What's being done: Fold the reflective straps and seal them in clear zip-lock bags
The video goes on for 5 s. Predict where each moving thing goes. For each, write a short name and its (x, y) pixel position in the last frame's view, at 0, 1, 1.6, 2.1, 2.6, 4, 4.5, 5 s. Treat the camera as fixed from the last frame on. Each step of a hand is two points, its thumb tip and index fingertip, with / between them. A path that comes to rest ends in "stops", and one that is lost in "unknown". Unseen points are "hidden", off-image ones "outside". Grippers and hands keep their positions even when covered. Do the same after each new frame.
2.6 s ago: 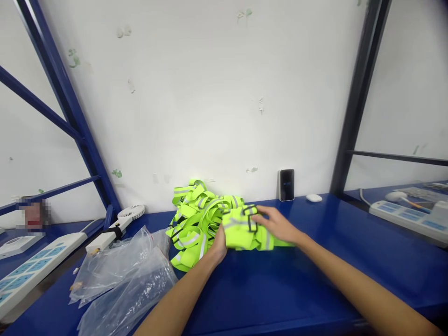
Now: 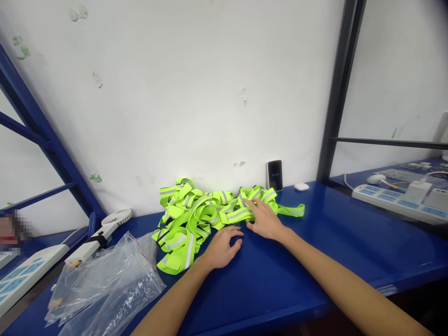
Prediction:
neon yellow reflective strap vest with black buckle: (252, 207) (247, 216) (238, 221) (243, 211) (255, 204) (240, 248) (259, 238) (249, 226)
left hand: (242, 241)/(245, 233) (240, 236)/(234, 224) (232, 225)/(233, 221) (219, 222)/(215, 209) (228, 228)/(235, 216) (233, 234)/(239, 226) (226, 220)/(245, 234) (254, 267)/(257, 233)
right hand: (249, 221)/(244, 200) (249, 201)/(243, 200) (236, 233)/(232, 205) (250, 205)/(249, 198) (266, 192)/(267, 188) (245, 193)/(244, 186) (266, 193)/(270, 195) (262, 197)/(266, 190)

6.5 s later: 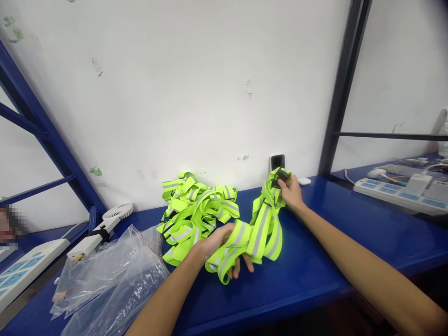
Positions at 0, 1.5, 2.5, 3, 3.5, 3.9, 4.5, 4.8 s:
neon yellow reflective strap vest with black buckle: (256, 230) (283, 254) (259, 227) (273, 252) (277, 258) (271, 256) (273, 258) (272, 254)
left hand: (240, 225)/(260, 247) (275, 273)/(277, 261) (240, 225)/(241, 224) (238, 228)/(245, 228) (272, 217)/(277, 210) (259, 210)/(254, 199) (260, 216)/(257, 195) (254, 212)/(258, 209)
right hand: (279, 181)/(284, 178) (267, 188)/(271, 184) (272, 188)/(275, 185) (277, 186)/(277, 186) (262, 190)/(265, 187) (265, 184)/(262, 187) (260, 187)/(257, 189) (258, 185)/(257, 186)

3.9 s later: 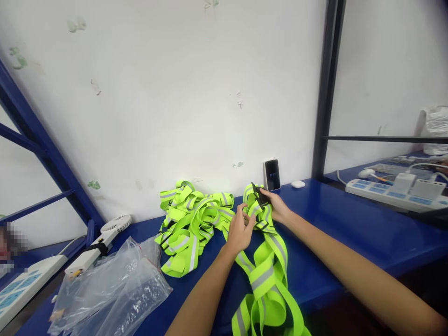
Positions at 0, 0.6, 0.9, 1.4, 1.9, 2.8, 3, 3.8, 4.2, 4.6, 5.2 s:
neon yellow reflective strap vest with black buckle: (267, 261) (268, 263) (268, 259) (263, 256) (271, 263) (282, 258) (284, 259) (261, 263) (266, 263) (265, 265) (260, 257)
left hand: (254, 216)/(249, 205) (254, 222)/(251, 201) (249, 218)/(253, 215) (260, 219)/(260, 216) (248, 211)/(247, 209) (242, 210)/(240, 207) (242, 211)/(239, 203) (256, 215)/(247, 202) (250, 223)/(252, 212) (246, 212)/(244, 223) (250, 212)/(246, 226)
right hand: (259, 190)/(256, 193) (253, 193)/(251, 195) (252, 191)/(251, 192) (249, 194)/(252, 179) (243, 213)/(244, 215) (256, 233)/(249, 231) (258, 230)/(248, 226) (243, 210)/(240, 203) (246, 209)/(244, 198) (248, 210)/(247, 198) (253, 198)/(252, 192)

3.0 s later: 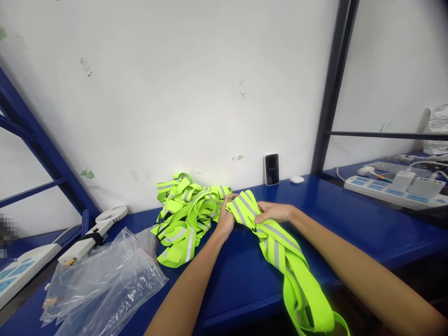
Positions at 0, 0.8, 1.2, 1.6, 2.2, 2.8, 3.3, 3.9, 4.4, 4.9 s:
neon yellow reflective strap vest with black buckle: (281, 252) (258, 256) (262, 256) (262, 257) (257, 250) (275, 256) (271, 257) (269, 257) (271, 257) (265, 260)
left hand: (241, 205)/(237, 196) (255, 209)/(246, 196) (248, 216)/(250, 206) (245, 206)/(242, 216) (248, 205)/(244, 219) (262, 217)/(262, 227) (252, 204)/(249, 206) (255, 217)/(251, 204) (254, 219)/(250, 201) (240, 202)/(235, 198)
right hand: (256, 223)/(246, 219) (242, 204)/(238, 197) (245, 203)/(243, 191) (247, 203)/(246, 192) (252, 192)/(252, 186) (259, 184)/(261, 183) (250, 191)/(249, 189) (255, 185)/(252, 188) (254, 190)/(256, 180) (253, 208)/(246, 204)

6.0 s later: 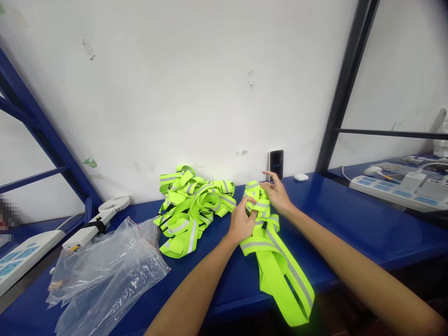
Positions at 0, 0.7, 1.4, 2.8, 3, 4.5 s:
neon yellow reflective strap vest with black buckle: (269, 245) (264, 239) (258, 239) (269, 240) (273, 242) (271, 207)
left hand: (256, 211)/(257, 205) (250, 204)/(250, 201) (239, 198)/(242, 192) (247, 187)/(240, 181) (253, 192)/(249, 184) (275, 228)/(290, 214)
right hand: (260, 185)/(262, 176) (260, 188)/(258, 190) (253, 202)/(244, 184) (259, 209)/(247, 199) (265, 216)/(249, 203) (266, 178)/(249, 190)

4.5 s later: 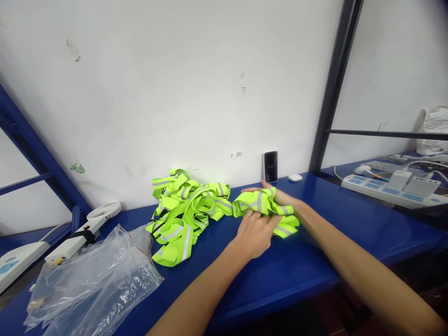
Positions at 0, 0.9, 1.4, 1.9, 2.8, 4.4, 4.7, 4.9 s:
neon yellow reflective strap vest with black buckle: (266, 209) (252, 204) (254, 210) (280, 223) (276, 205) (305, 245) (266, 217) (254, 218)
left hand: (270, 230)/(284, 216) (261, 216)/(260, 206) (252, 205)/(247, 196) (272, 232)/(277, 238) (265, 229)/(272, 225) (312, 263)/(311, 258) (264, 225)/(267, 228) (253, 222)/(251, 224)
right hand: (259, 180)/(244, 193) (263, 210)/(263, 177) (280, 225)/(273, 228) (268, 191)/(268, 211) (287, 161)/(280, 168) (279, 214)/(280, 216) (263, 197)/(256, 197) (259, 210)/(246, 208)

